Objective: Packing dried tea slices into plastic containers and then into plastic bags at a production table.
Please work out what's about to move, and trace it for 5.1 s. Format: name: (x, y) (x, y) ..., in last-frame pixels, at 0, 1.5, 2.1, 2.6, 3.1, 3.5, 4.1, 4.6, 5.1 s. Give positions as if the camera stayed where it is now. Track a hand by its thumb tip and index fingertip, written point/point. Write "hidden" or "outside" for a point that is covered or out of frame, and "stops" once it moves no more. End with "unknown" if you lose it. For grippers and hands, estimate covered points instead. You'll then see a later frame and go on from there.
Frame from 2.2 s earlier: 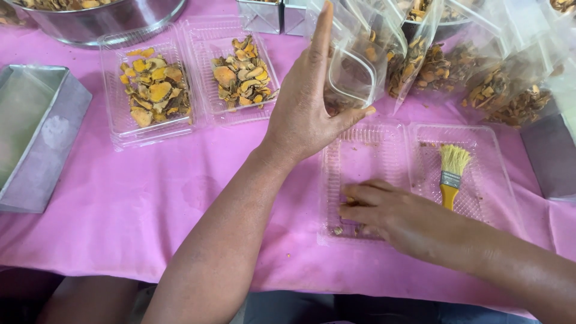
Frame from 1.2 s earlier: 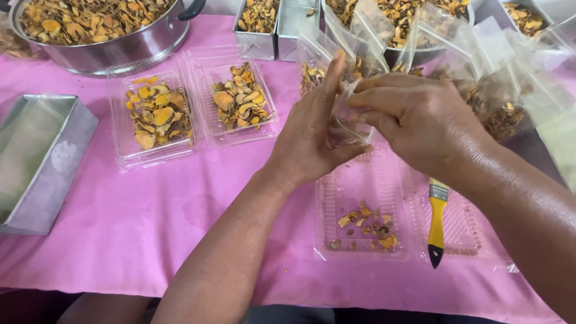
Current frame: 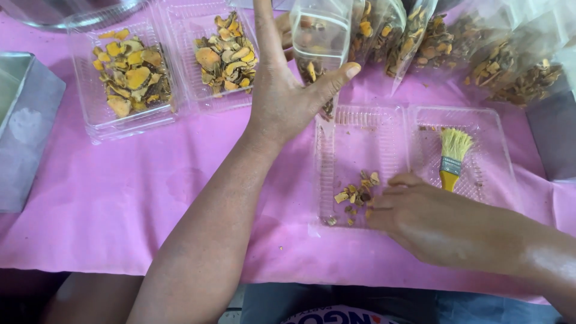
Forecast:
clear zip bag of dried slices: (320, 56) (336, 55) (348, 66) (348, 64) (358, 74) (351, 74) (331, 59) (332, 61) (337, 61)
small bunch of dried tea slices: (356, 196) (344, 194) (350, 193) (370, 167) (399, 22) hidden hidden hidden hidden
left hand: (356, 66)/outside (369, 82)/outside (381, 95)/outside (376, 97)/outside (383, 112)/outside (379, 100)/outside (366, 75)/outside (368, 77)/outside (370, 81)/outside
right hand: (385, 225)/(348, 223) (351, 205)/(335, 203) (375, 207)/(339, 198) (372, 174)/(358, 170) (409, 33)/(404, 0) (418, 6)/outside (353, 211)/(328, 198) (392, 204)/(350, 209) (411, 204)/(355, 195)

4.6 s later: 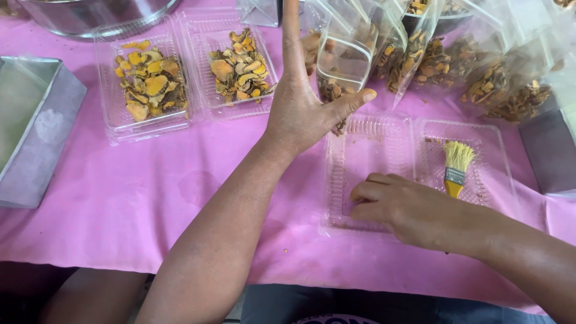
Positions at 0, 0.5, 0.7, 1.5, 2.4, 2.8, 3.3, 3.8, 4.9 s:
clear zip bag of dried slices: (342, 76) (346, 77) (345, 79) (345, 76) (352, 83) (345, 78) (348, 80) (346, 78) (356, 84)
left hand: (374, 92)/(288, 1) (376, 96)/(295, 3) (378, 95)/(296, 1) (377, 92)/outside (386, 110)/(296, 2) (379, 95)/(289, 3) (381, 96)/outside (378, 98)/(287, 2) (387, 106)/outside
right hand: (394, 212)/(354, 216) (412, 214)/(359, 204) (395, 224)/(346, 211) (366, 204)/(366, 211) (464, 33)/(447, 24) (388, 224)/(358, 222) (374, 207)/(356, 212) (377, 191)/(381, 197) (390, 176)/(375, 189)

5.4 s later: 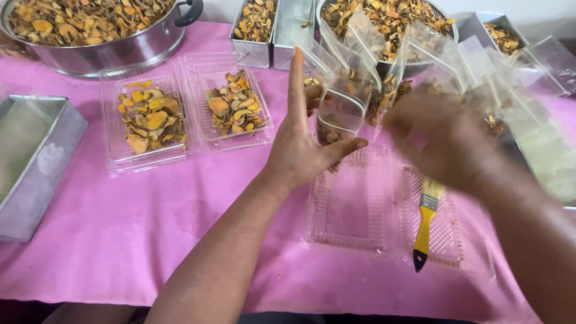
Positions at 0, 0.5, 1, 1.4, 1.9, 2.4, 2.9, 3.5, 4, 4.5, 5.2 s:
clear zip bag of dried slices: (339, 123) (343, 126) (345, 128) (344, 128) (344, 126) (347, 130) (350, 134) (413, 135) (412, 131) (423, 142) (416, 131)
left hand: (363, 143)/(292, 57) (367, 146)/(295, 56) (369, 149)/(300, 57) (368, 147)/(298, 59) (368, 148)/(298, 58) (369, 154)/(305, 65) (378, 155)/(305, 64) (394, 108)/(391, 102) (405, 123)/(418, 117) (384, 109)/(394, 77) (384, 145)/(390, 139)
right hand: (389, 132)/(388, 141) (377, 85)/(351, 79) (427, 170)/(425, 178) (421, 169)/(416, 175) (413, 167)/(409, 172) (425, 99)/(421, 92) (369, 150)/(370, 105) (452, 115)/(443, 83) (458, 115)/(415, 107) (447, 132)/(429, 104) (431, 121)/(413, 125)

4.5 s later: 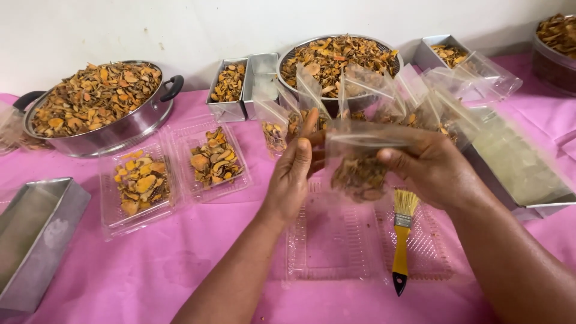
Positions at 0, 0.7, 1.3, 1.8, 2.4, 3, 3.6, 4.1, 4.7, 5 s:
clear zip bag of dried slices: (362, 167) (365, 156) (371, 167) (350, 185) (352, 192) (350, 195) (356, 175) (350, 170) (346, 166) (341, 170)
left hand: (310, 146)/(324, 117) (341, 173)/(346, 167) (355, 173)/(357, 175) (343, 162)/(341, 152) (354, 172)/(349, 168) (344, 163)/(344, 160) (327, 157)/(327, 148) (328, 154)/(326, 151) (319, 146)/(318, 145) (317, 146)/(318, 145)
right hand: (378, 155)/(360, 133) (370, 147)/(361, 151) (372, 148)/(364, 136) (352, 164)/(343, 155) (353, 174)/(353, 174) (353, 167)/(350, 166) (371, 149)/(363, 147) (368, 153)/(366, 145) (370, 144)/(362, 141) (373, 143)/(363, 143)

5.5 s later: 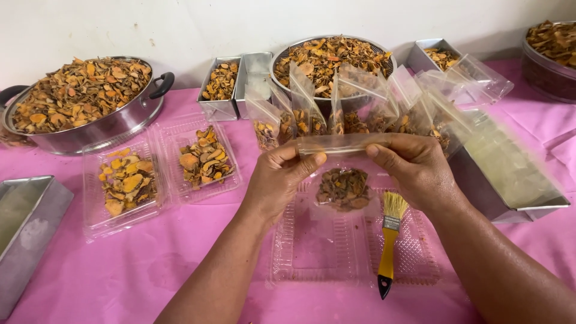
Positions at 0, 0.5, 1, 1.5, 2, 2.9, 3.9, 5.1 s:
clear zip bag of dried slices: (343, 177) (335, 179) (357, 144) (355, 129) (369, 134) (315, 131) (344, 121) (314, 180)
left hand: (323, 159)/(323, 152) (324, 162)/(324, 154) (330, 176)/(329, 137) (323, 164)/(323, 154) (353, 177)/(348, 170) (295, 142)/(302, 137) (323, 159)/(314, 119) (354, 228)/(324, 125)
right hand: (361, 147)/(349, 143) (358, 159)/(349, 153) (403, 120)/(397, 111) (401, 123)/(413, 94) (400, 121)/(390, 138) (344, 175)/(345, 154) (378, 144)/(365, 146) (346, 178)/(348, 175)

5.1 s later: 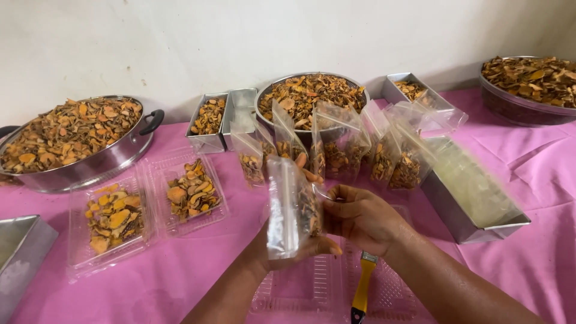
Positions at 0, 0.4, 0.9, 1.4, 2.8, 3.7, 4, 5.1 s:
clear zip bag of dried slices: (295, 207) (301, 213) (299, 217) (303, 203) (308, 192) (324, 188) (311, 187) (485, 78)
left hand: (332, 252)/(302, 156) (331, 259)/(302, 157) (336, 273)/(317, 165) (339, 252)/(325, 165) (332, 242)/(318, 165) (326, 240)/(307, 159) (327, 227)/(299, 159) (323, 243)/(349, 231)
right hand: (327, 204)/(329, 200) (328, 203)/(329, 193) (325, 196)/(329, 195) (325, 195)/(329, 194) (325, 201)/(324, 201) (327, 211)/(320, 186) (315, 233)/(318, 175) (481, 90)/(497, 69)

